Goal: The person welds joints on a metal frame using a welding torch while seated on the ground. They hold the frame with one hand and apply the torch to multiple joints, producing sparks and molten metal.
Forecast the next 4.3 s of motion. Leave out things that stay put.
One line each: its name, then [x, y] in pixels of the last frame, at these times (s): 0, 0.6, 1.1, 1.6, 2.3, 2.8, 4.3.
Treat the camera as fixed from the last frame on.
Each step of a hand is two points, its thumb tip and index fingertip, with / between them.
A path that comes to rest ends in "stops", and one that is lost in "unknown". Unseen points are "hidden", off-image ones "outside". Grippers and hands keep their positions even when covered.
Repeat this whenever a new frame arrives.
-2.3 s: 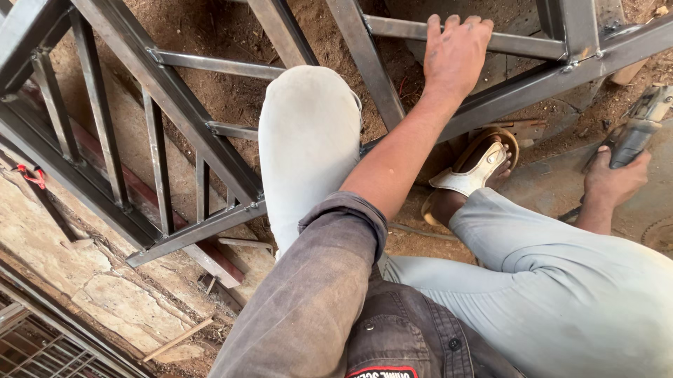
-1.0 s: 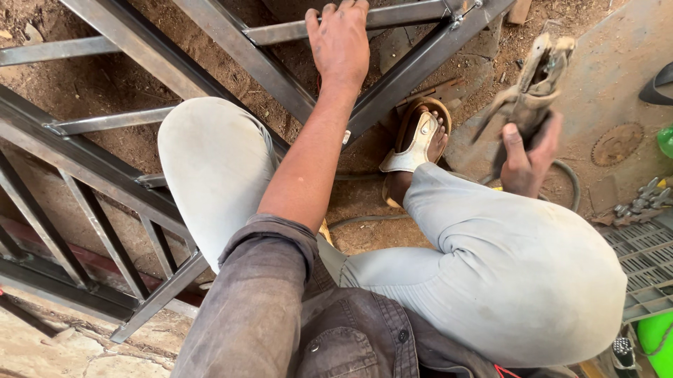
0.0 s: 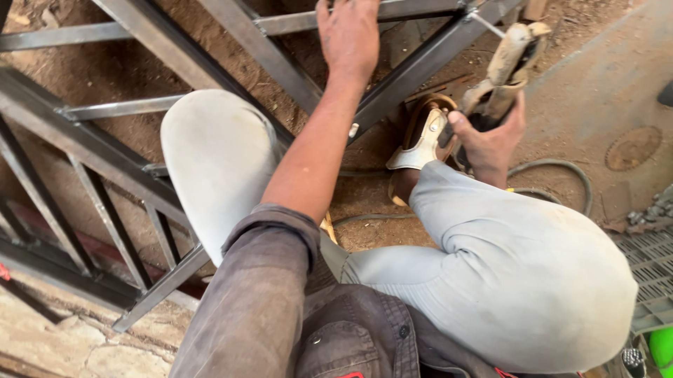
welding electrode holder with cable: [500, 89] [497, 69] [491, 77] [494, 73] [587, 60] [556, 42] [555, 33]
short square steel tube: [360, 13] [362, 7] [367, 9] [368, 5] [369, 0] outside outside
right hand: [454, 115]/[493, 81] [453, 93]/[491, 60] [448, 99]/[483, 73] [450, 96]/[485, 70] [537, 67]/[598, 63] [526, 73]/[574, 61] [520, 66]/[601, 56]

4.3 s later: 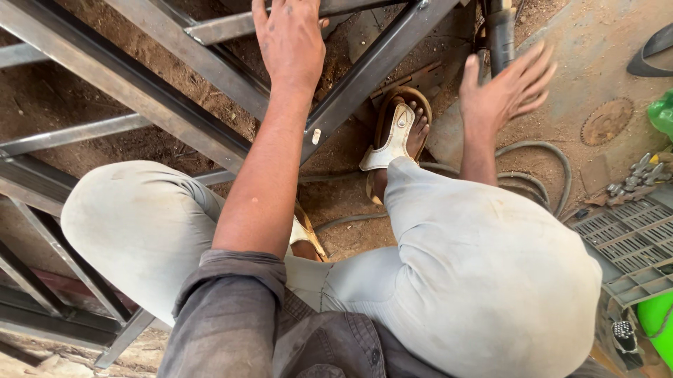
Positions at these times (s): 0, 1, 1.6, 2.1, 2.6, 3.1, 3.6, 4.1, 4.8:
welding electrode holder with cable: [501, 26] [502, 19] [501, 25] [497, 45] [499, 41] [497, 38] [500, 50] stops
short square steel tube: [294, 13] [309, 1] [321, 37] [303, 22] [300, 19] [303, 13] [295, 15] [289, 19] [288, 20]
left hand: [323, 14]/outside [349, 12]/outside [368, 37]/[328, 39] [356, 21]/[322, 1] [353, 28]/outside [354, 26]/[317, 0] [335, 28]/[311, 13] [331, 27]/[305, 13] [330, 31]/[303, 9]
right hand: [473, 61]/[547, 44] [488, 59]/[520, 53] [488, 66]/[520, 58] [486, 72]/[522, 62] [488, 71]/[524, 62] [484, 73]/[521, 62] [488, 78]/[522, 68] stops

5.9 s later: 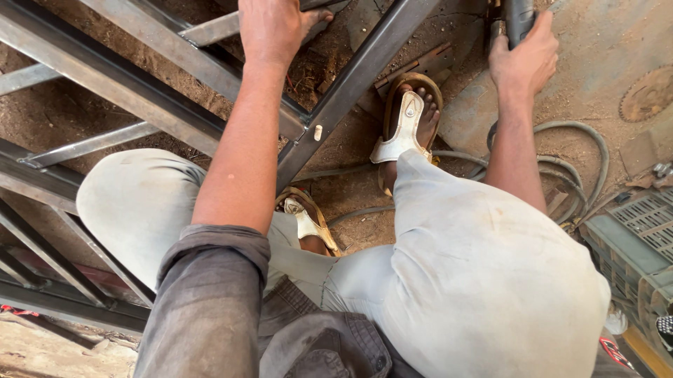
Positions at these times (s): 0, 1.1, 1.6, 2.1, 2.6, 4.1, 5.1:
welding electrode holder with cable: [517, 15] [493, 65] [461, 55] [454, 51] [453, 48] [464, 54] [450, 56]
left hand: [326, 17]/[296, 1] [322, 14]/[291, 6] [319, 8]/[288, 6] [319, 8]/[287, 8] [318, 10]/[286, 7] [321, 10]/outside [327, 7]/outside
right hand: [507, 44]/[532, 25] [441, 121]/[481, 69] [415, 90]/[453, 51] [407, 87]/[443, 45] [409, 83]/[443, 44] [418, 87]/[462, 43] [404, 92]/[442, 52]

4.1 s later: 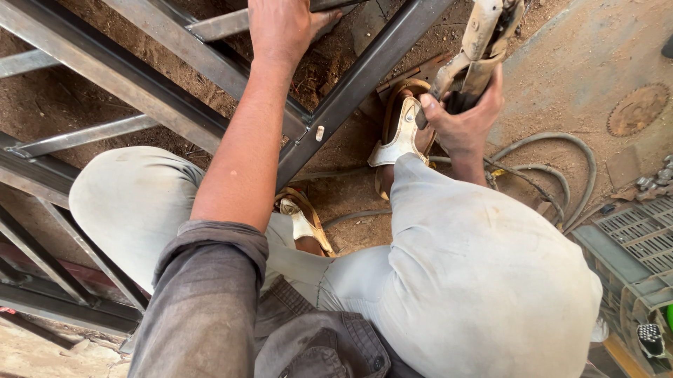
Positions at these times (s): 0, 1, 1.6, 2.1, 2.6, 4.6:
welding electrode holder with cable: [476, 65] [463, 66] [459, 59] [463, 60] [461, 59] [449, 66]
left hand: [335, 13]/outside [343, 10]/outside [332, 11]/[302, 7] [331, 14]/[301, 5] [334, 11]/outside unknown
right hand: [430, 94]/[474, 54] [417, 99]/[455, 61] [412, 96]/[456, 53] [414, 95]/[455, 56] [412, 94]/[453, 56] [410, 103]/[464, 69]

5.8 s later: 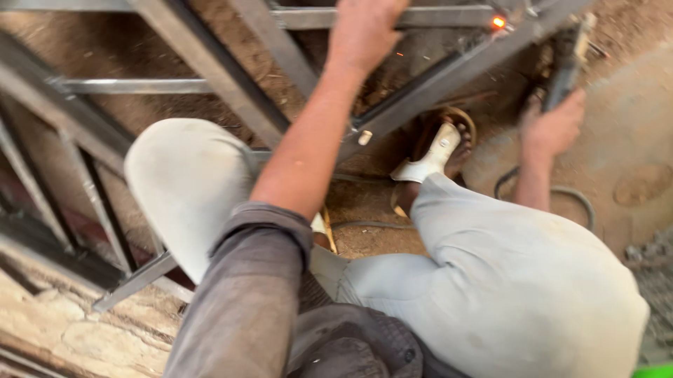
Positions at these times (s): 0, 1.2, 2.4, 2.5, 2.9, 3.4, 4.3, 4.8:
welding electrode holder with cable: [566, 65] [550, 64] [556, 76] [555, 76] [554, 76] [560, 78] [330, 43] [256, 121]
short square steel tube: [385, 17] [378, 27] [373, 25] [375, 26] [376, 26] [380, 26] [340, 14] [403, 13]
left hand: [399, 34]/[399, 6] [381, 31]/[390, 22] [385, 23]/[391, 23] [386, 23]/[392, 23] [388, 26]/[394, 25] [387, 29]/[395, 21] [367, 99]/[347, 65] [313, 121]/[248, 139]
right hand: [533, 101]/[581, 92] [522, 102]/[551, 91] [525, 101]/[552, 99] [524, 101]/[553, 97] [522, 101]/[551, 95] [530, 102]/[555, 98] [377, 110]/[353, 49] [374, 40]/outside

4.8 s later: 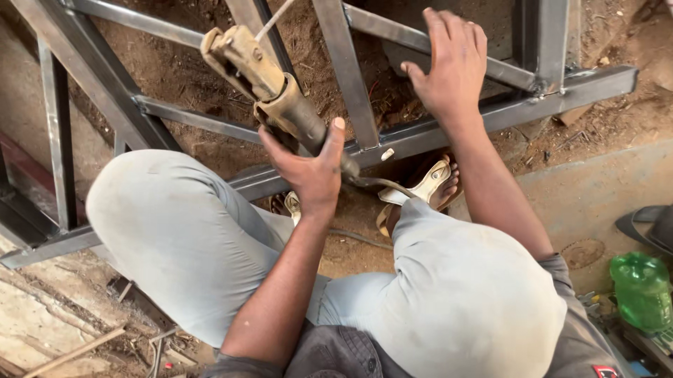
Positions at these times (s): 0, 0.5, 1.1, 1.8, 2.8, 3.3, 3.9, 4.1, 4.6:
welding electrode holder with cable: [282, 105] [308, 81] [318, 69] [320, 67] [308, 60] [309, 59] [315, 62] stops
short square steel tube: [442, 48] [441, 37] [441, 34] stops
left hand: [339, 123]/[265, 119] [339, 107]/[279, 88] [343, 98]/[283, 78] [344, 98]/[284, 76] [342, 92]/[291, 72] [343, 94]/[291, 72] [342, 97]/[289, 72] [341, 97]/[294, 72] [341, 96]/[296, 65]
right hand: [409, 62]/[429, 13] [411, 40]/[418, 25] [415, 37]/[420, 24] [411, 35]/[417, 25] [416, 35]/[419, 21] [413, 33]/[419, 21] [410, 32]/[418, 21] [408, 35]/[417, 22] [412, 42]/[416, 5]

